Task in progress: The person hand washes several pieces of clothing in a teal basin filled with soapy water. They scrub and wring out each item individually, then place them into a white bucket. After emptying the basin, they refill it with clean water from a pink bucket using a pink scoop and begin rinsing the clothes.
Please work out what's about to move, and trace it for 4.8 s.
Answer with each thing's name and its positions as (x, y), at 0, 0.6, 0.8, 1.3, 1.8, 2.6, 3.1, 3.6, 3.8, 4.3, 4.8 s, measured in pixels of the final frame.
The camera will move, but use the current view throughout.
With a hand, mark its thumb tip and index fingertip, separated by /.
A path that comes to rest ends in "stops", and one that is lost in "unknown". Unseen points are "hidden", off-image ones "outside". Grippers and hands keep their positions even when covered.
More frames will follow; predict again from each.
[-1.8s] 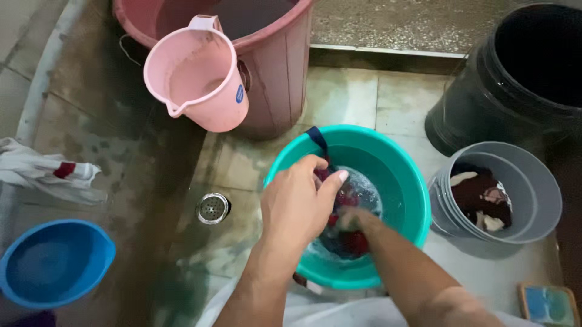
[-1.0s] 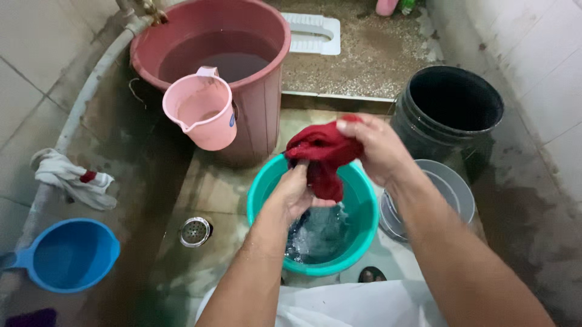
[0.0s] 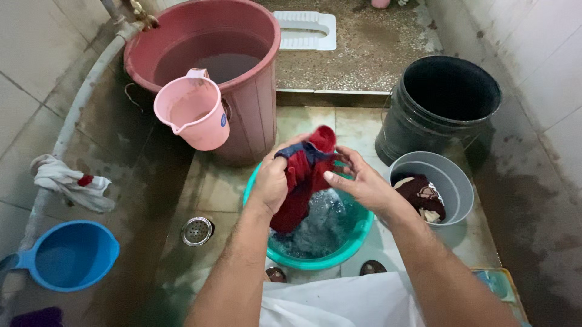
red garment with navy trim: (303, 177) (320, 180) (319, 171) (329, 172) (319, 164) (350, 158) (332, 153) (313, 169) (310, 180) (322, 179) (338, 183)
left hand: (291, 155)/(308, 138) (284, 157)/(287, 153) (303, 159)/(310, 148) (327, 222)/(310, 159) (307, 163)/(305, 142) (346, 204)/(331, 151) (317, 174)/(319, 160) (315, 173)/(321, 153) (315, 183)/(326, 168) (315, 184)/(313, 172) (327, 191)/(332, 162)
right hand: (328, 174)/(333, 151) (355, 145)/(353, 132) (339, 166)/(338, 132) (337, 159)/(351, 136) (347, 168)/(370, 149) (339, 161)/(331, 152) (339, 167)/(346, 166) (338, 202)/(322, 147) (326, 190)/(319, 143) (332, 188)/(329, 181) (336, 192)/(340, 161)

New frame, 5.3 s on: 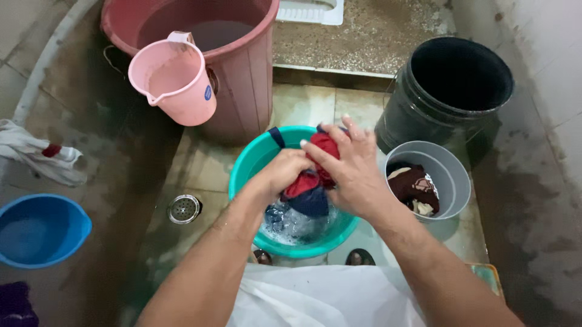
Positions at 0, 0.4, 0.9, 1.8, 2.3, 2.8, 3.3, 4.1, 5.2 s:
red garment with navy trim: (313, 174) (320, 178) (325, 179) (335, 164) (331, 164) (400, 150) (441, 167) (411, 189) (411, 189)
navy garment with red stripes: (275, 214) (275, 214) (275, 214) (275, 214) (275, 214) (275, 214) (275, 214) (275, 189) (259, 168)
left hand: (316, 166)/(324, 167) (309, 202)/(308, 174) (312, 198)/(320, 154) (328, 180)/(322, 159) (321, 174)/(311, 155) (331, 164)/(306, 130) (313, 151)/(297, 143) (276, 137)/(269, 139) (280, 183)/(275, 154)
right hand: (329, 187)/(308, 145) (327, 185)/(326, 164) (325, 192)/(326, 177) (333, 184)/(335, 165) (328, 180)/(327, 168) (410, 159)/(414, 146) (456, 163)/(469, 154) (285, 189)/(293, 177) (317, 173)/(314, 154)

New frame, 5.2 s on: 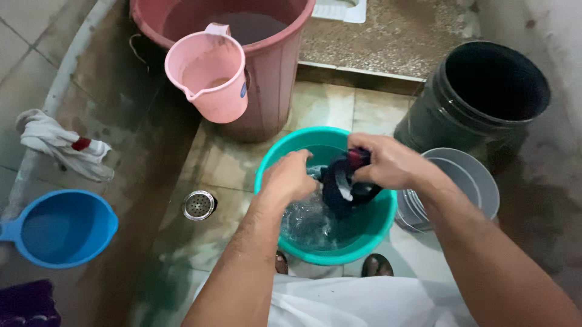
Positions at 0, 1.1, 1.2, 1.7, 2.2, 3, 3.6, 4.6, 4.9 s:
navy garment with red stripes: (347, 184) (380, 158) (369, 158) (384, 174) (386, 171) (375, 151) (374, 187) (378, 173) (382, 175)
left hand: (315, 186)/(308, 155) (340, 148)/(344, 133) (335, 150)/(339, 136) (360, 164)/(368, 154) (378, 157)/(352, 112) (366, 183)/(373, 159) (395, 210)/(372, 196) (396, 211)/(376, 150) (378, 185)/(387, 177)
right hand: (357, 179)/(356, 158) (432, 180)/(439, 149) (432, 186)/(434, 145) (356, 208)/(376, 130) (376, 178)/(389, 126) (426, 109)/(384, 107) (381, 153)/(374, 150) (397, 137)/(393, 128) (428, 152)/(401, 117)

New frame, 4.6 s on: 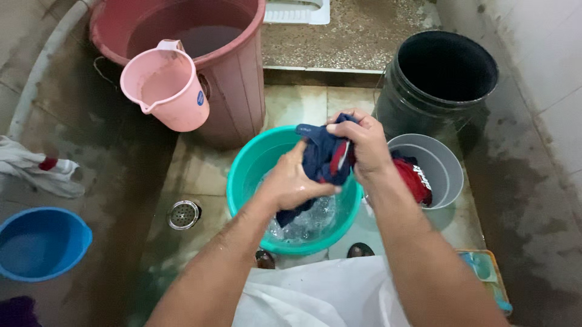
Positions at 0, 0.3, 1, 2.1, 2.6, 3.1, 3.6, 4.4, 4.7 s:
navy garment with red stripes: (324, 161) (326, 163) (326, 162) (428, 188) stops
light gray garment: hidden hidden hidden (295, 210) (286, 214) (281, 213) (287, 136) (269, 144) (277, 138)
left hand: (337, 193)/(318, 140) (316, 171)/(330, 163) (337, 170)/(328, 158) (295, 175)/(289, 170) (280, 168)/(265, 159) (263, 178)/(256, 169) (301, 209)/(295, 165) (238, 112)/(252, 104) (243, 107)/(255, 102)
right hand: (333, 126)/(331, 118) (348, 135)/(328, 106) (335, 132)/(336, 119) (317, 192)/(319, 189) (282, 221)/(283, 212) (288, 219)/(291, 215) (323, 125)/(306, 120) (322, 184)/(342, 141) (293, 197)/(293, 165)

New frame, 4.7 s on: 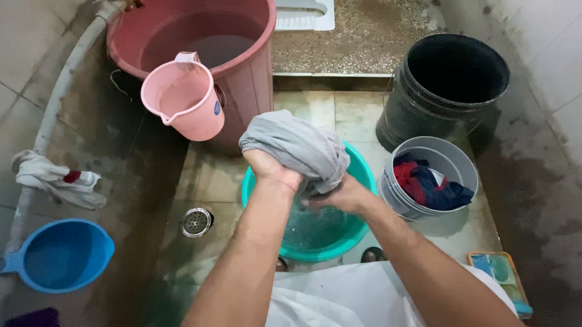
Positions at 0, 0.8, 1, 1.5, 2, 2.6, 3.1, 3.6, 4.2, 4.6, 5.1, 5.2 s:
light gray garment: (298, 150) (346, 147) (361, 147) (362, 142) (305, 126) (341, 145) (358, 142) (333, 164) (333, 142) (333, 160) (334, 148) (335, 146)
left hand: (261, 119)/(273, 114) (295, 169)/(275, 156) (319, 198)/(294, 143) (359, 183)/(319, 128) (296, 146)/(285, 120) (328, 168)/(329, 145) (354, 171)/(318, 134) (341, 194)/(344, 165) (337, 175)/(321, 142) (333, 180)/(345, 163) (352, 182)/(334, 167) (348, 185)/(331, 157)
right hand: (310, 206)/(308, 174) (371, 152)/(366, 129) (382, 145)/(382, 138) (379, 135)/(371, 114) (349, 135)/(330, 148) (387, 120)/(341, 115) (373, 131)/(352, 115) (339, 151)/(331, 141) (333, 138)/(330, 122) (341, 136)/(329, 121) (331, 142)/(331, 137) (332, 140)/(333, 133)

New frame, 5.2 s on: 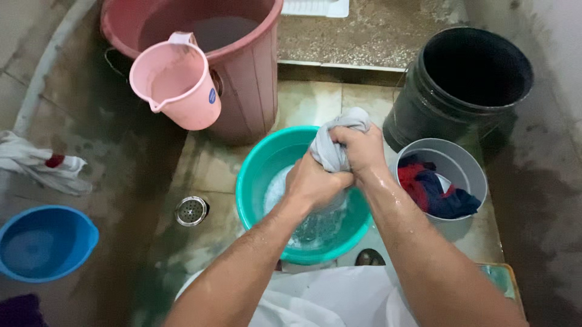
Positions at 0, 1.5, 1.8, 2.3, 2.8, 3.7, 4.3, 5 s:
light gray garment: (336, 141) (457, 172) (470, 150) (455, 162) stops
teal plastic basin: (305, 194) (305, 194) (305, 194) (305, 194) (293, 187) (298, 180) (300, 169) (296, 160)
left hand: (347, 183)/(331, 151) (313, 195)/(299, 164) (308, 191)/(292, 162) (292, 188)/(271, 165) (320, 222)/(301, 200) (339, 178)/(326, 181) (311, 169)/(308, 165) (294, 154)/(296, 152)
right hand: (334, 132)/(335, 125) (471, 147)/(499, 150) (435, 149)/(454, 144) (383, 172)/(382, 182) (351, 180)/(355, 172) (308, 155)/(323, 147) (294, 147)/(306, 134) (288, 154)/(288, 137)

